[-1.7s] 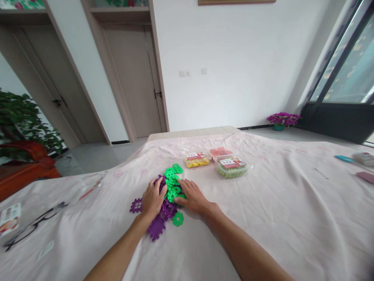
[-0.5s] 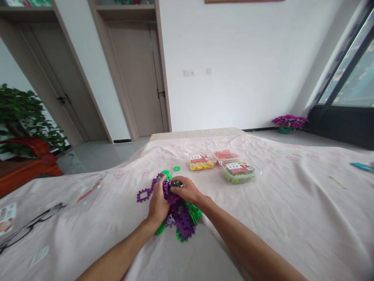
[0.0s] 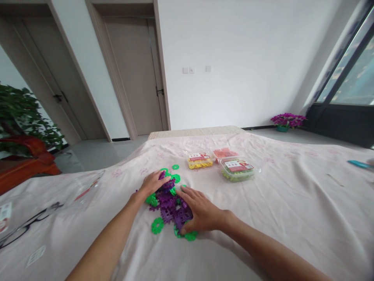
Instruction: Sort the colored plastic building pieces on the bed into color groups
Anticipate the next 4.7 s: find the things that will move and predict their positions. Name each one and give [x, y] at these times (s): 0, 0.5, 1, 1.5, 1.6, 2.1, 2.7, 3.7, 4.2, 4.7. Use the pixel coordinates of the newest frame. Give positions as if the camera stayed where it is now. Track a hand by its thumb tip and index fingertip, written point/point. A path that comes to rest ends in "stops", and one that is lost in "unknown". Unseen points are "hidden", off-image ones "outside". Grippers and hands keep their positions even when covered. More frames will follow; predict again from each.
clear plastic box for lime green pieces: [237, 170] [237, 170] [244, 169] [212, 167] [189, 178] [189, 174] [187, 182] [182, 181] [179, 180] [174, 182]
pile of purple and green building pieces: [169, 204] [180, 206] [180, 199] [169, 194] [158, 199] stops
right hand: [185, 227]/[177, 190] [189, 186]/[184, 180] [221, 170]/[221, 159] [203, 173]/[198, 164] [189, 183]/[183, 172] [182, 185]/[189, 187] [194, 176]/[199, 183] [206, 169]/[211, 176] [205, 170]/[210, 177] [204, 171]/[209, 179]

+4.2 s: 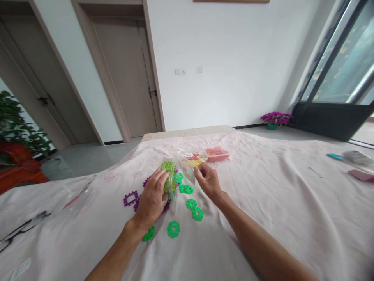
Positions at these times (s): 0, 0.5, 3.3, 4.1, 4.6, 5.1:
clear plastic box for lime green pieces: [169, 180] [165, 182] [54, 235] stops
clear plastic box for yellow pieces: [195, 159] [195, 159] [190, 166] [199, 164] [202, 163] [178, 169]
pile of purple and green building pieces: [144, 201] [144, 201] [144, 201] [160, 199] [164, 195] [171, 209]
bunch of lime green building pieces: hidden [185, 195] [185, 195] [183, 195] [200, 193] [200, 207]
left hand: [162, 190]/[170, 173] [155, 186]/[170, 170] [104, 260]/[110, 248] [169, 187]/[168, 178] [184, 185]/[185, 180] [183, 175]/[167, 158]
right hand: [196, 169]/[201, 176] [195, 171]/[200, 177] [195, 170]/[195, 168] [206, 167]/[204, 165] [211, 162]/[209, 161] [193, 175]/[190, 173]

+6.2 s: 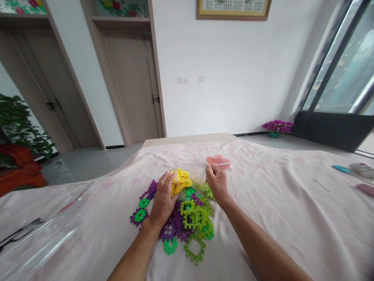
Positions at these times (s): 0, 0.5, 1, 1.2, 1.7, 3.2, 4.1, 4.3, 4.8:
clear plastic box for yellow pieces: [177, 182] [171, 186] [162, 190] [164, 187] [161, 190] [125, 180] stops
pile of purple and green building pieces: [161, 215] [161, 215] [161, 215] [161, 215] [161, 215] [166, 221] [162, 234] [163, 235] [170, 220]
bunch of lime green building pieces: [198, 217] [198, 217] [198, 217] [198, 217] [198, 217] [198, 221] [199, 235] [200, 241] [206, 211]
bunch of yellow building pieces: hidden [190, 194] [190, 194] [190, 194] [190, 194] [183, 193] [170, 206] [173, 203] [177, 190]
left hand: [177, 191]/[173, 174] [167, 188]/[181, 179] [169, 201]/[145, 178] [167, 200]/[154, 181] [158, 196]/[154, 191] [162, 200]/[164, 190] [160, 193]/[161, 183] [169, 193]/[167, 180] [168, 187]/[169, 184]
right hand: [208, 166]/[212, 176] [211, 165]/[217, 177] [193, 170]/[189, 181] [178, 182]/[176, 193] [183, 180]/[180, 200] [190, 189]/[190, 179] [184, 226]/[172, 193] [188, 262]/[168, 216] [197, 178]/[193, 176]

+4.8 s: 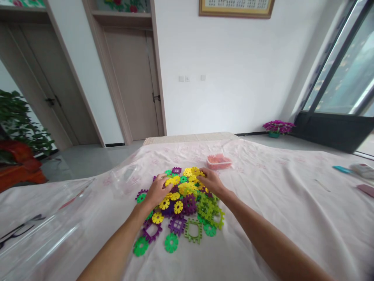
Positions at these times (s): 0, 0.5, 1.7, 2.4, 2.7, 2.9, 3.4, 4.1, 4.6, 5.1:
clear plastic box for orange pieces: [219, 162] [219, 162] [219, 161] [189, 172] [171, 185] [173, 193] [172, 198] [171, 193] [163, 197] [163, 194]
pile of purple and green building pieces: [172, 217] [180, 218] [183, 220] [184, 224] stops
bunch of yellow building pieces: [181, 187] [184, 185] [178, 180] [171, 219] stops
bunch of orange building pieces: hidden hidden hidden hidden hidden hidden hidden [181, 193] [174, 211] [174, 211]
left hand: [170, 184]/[171, 181] [179, 197]/[176, 184] [171, 193]/[174, 182] [190, 198]/[176, 173] [181, 193]/[164, 175] [179, 199]/[171, 184] [177, 204]/[175, 190] [170, 198]/[166, 185] [158, 197]/[166, 188] [164, 197]/[149, 182]
right hand: [199, 177]/[195, 174] [189, 185]/[188, 178] [204, 168]/[203, 163] [198, 171]/[194, 165] [179, 199]/[176, 190] [173, 197]/[181, 192] [177, 203]/[186, 212] [212, 186]/[214, 196] [215, 185]/[216, 193] [235, 182]/[230, 189]

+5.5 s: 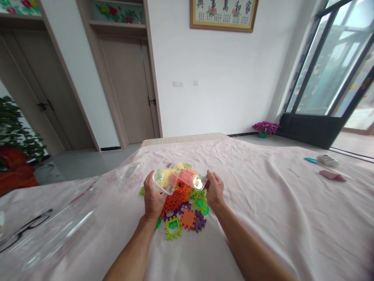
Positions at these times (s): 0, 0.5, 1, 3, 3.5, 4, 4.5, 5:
clear plastic box for orange pieces: [166, 181] [167, 180] [164, 179] outside outside outside stops
left hand: [168, 185]/[153, 172] [169, 186]/[152, 173] [168, 186]/[151, 174] [23, 251]/outside unknown
right hand: [209, 172]/[209, 180] [192, 176]/[188, 181] [195, 173]/[186, 178] [208, 176]/[207, 175] stops

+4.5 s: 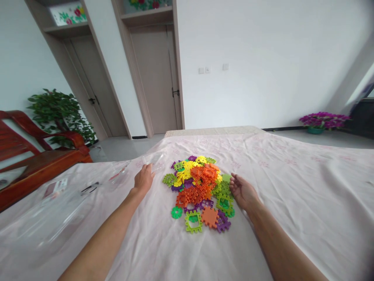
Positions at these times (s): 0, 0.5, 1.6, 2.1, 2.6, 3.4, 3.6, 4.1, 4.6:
clear plastic box for yellow pieces: [154, 163] [149, 163] [112, 164] stops
pile of purple and green building pieces: [202, 205] [202, 205] [202, 205] [202, 205] [200, 206] [196, 201] [196, 200] [194, 200] [193, 205]
bunch of lime green building pieces: [223, 194] [223, 194] [223, 194] [223, 194] [217, 200] [205, 192] [204, 192] [204, 194] [206, 200]
bunch of yellow building pieces: [188, 170] [188, 170] [188, 170] [188, 170] [191, 167] [189, 162] [189, 162] [181, 164] [175, 165]
bunch of orange building pieces: [199, 187] [199, 187] [199, 187] [199, 187] [196, 188] [182, 194] [182, 193] [181, 194] [177, 198]
left hand: [154, 172]/[153, 165] [150, 171]/[152, 165] [104, 171]/[106, 165] [107, 174]/[101, 166] [187, 189]/[180, 170] [169, 173]/[171, 172] [170, 173]/[172, 172] [170, 171]/[172, 169] [170, 170]/[172, 167]
right hand: [234, 176]/[233, 175] [233, 176]/[232, 175] [232, 176]/[230, 175] [234, 175]/[231, 173] [206, 177]/[208, 170] [210, 162]/[212, 158] [210, 160]/[213, 156] [188, 164]/[187, 162] [184, 175]/[180, 168]

